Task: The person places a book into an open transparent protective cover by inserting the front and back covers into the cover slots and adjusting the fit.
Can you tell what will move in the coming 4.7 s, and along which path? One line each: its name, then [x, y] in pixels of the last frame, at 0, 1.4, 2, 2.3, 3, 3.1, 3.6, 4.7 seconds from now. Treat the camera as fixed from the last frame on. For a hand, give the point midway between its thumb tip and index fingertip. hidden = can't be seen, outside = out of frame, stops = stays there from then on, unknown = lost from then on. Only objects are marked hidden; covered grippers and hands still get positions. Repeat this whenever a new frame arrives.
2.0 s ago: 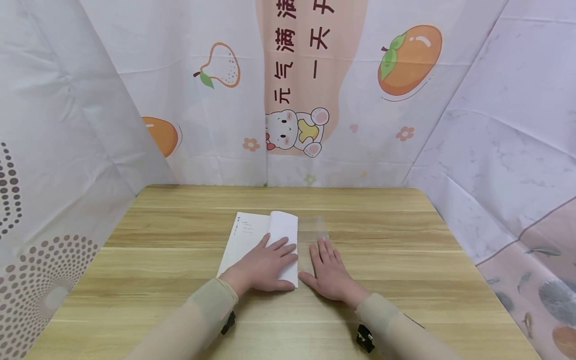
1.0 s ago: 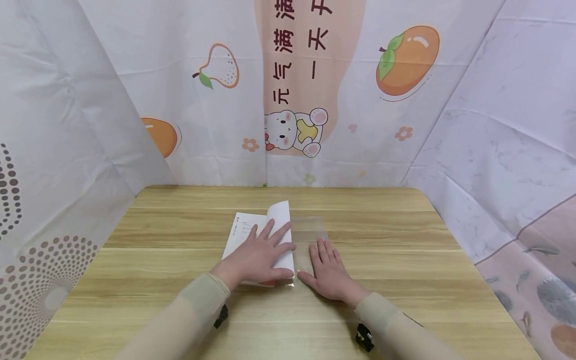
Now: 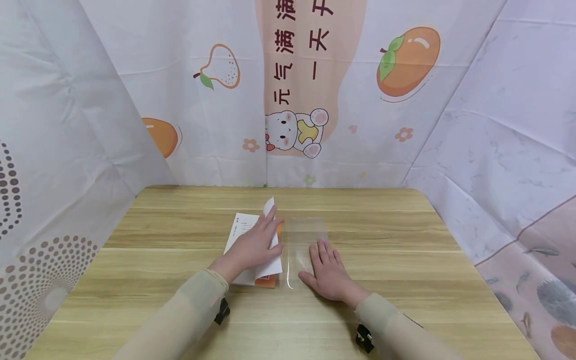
left hand: [287, 233] [285, 255] [287, 258] [289, 258] [292, 258] stops

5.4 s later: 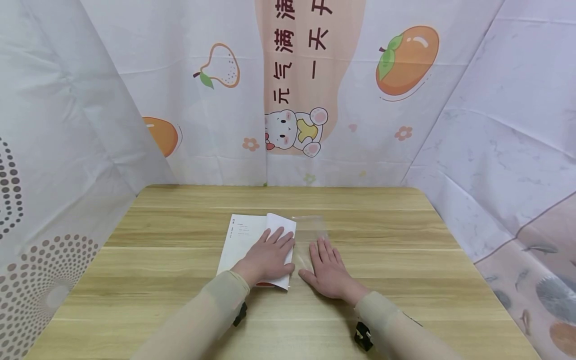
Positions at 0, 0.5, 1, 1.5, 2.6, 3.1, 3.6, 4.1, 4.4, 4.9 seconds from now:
left hand: [299, 253] [299, 253] [299, 259] [300, 268] [296, 276] [298, 273] stops

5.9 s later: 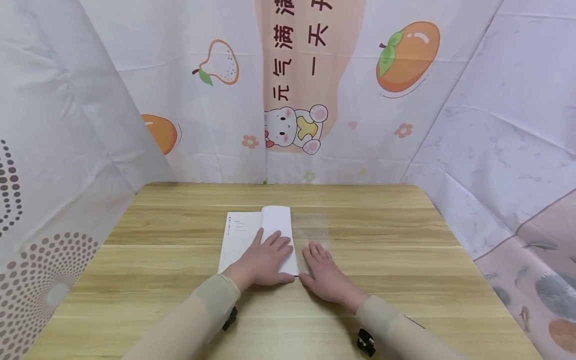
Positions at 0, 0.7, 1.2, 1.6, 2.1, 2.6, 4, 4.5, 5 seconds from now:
left hand: [298, 264] [298, 256] [297, 247] [299, 249] [300, 246] [293, 246] [296, 260] [296, 263] [288, 253]

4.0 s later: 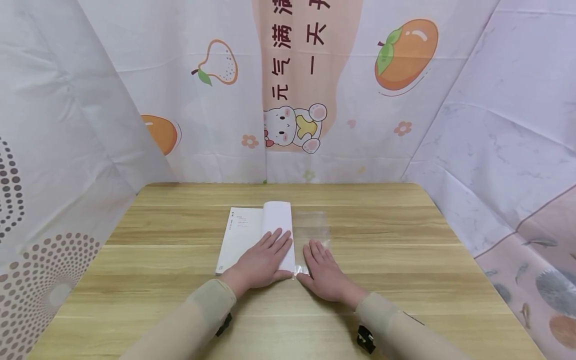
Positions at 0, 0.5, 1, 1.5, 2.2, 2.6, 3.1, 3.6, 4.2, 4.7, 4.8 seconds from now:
left hand: [296, 259] [296, 261] [289, 252] [288, 252] [286, 240] [288, 238] [288, 235] [288, 238] stops

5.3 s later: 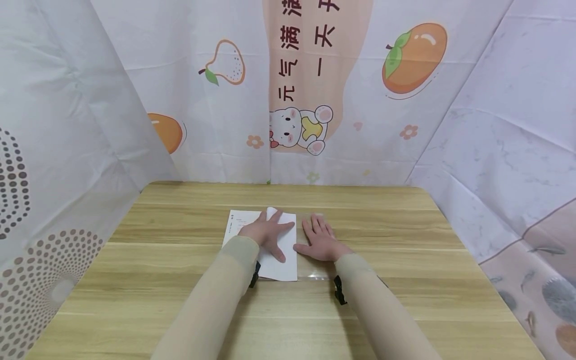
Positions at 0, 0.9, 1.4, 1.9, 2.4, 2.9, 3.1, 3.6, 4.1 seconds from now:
right hand: [305, 234] [304, 234] [304, 234] [306, 229] [313, 227] [307, 233] [307, 236] [308, 248] [310, 245]

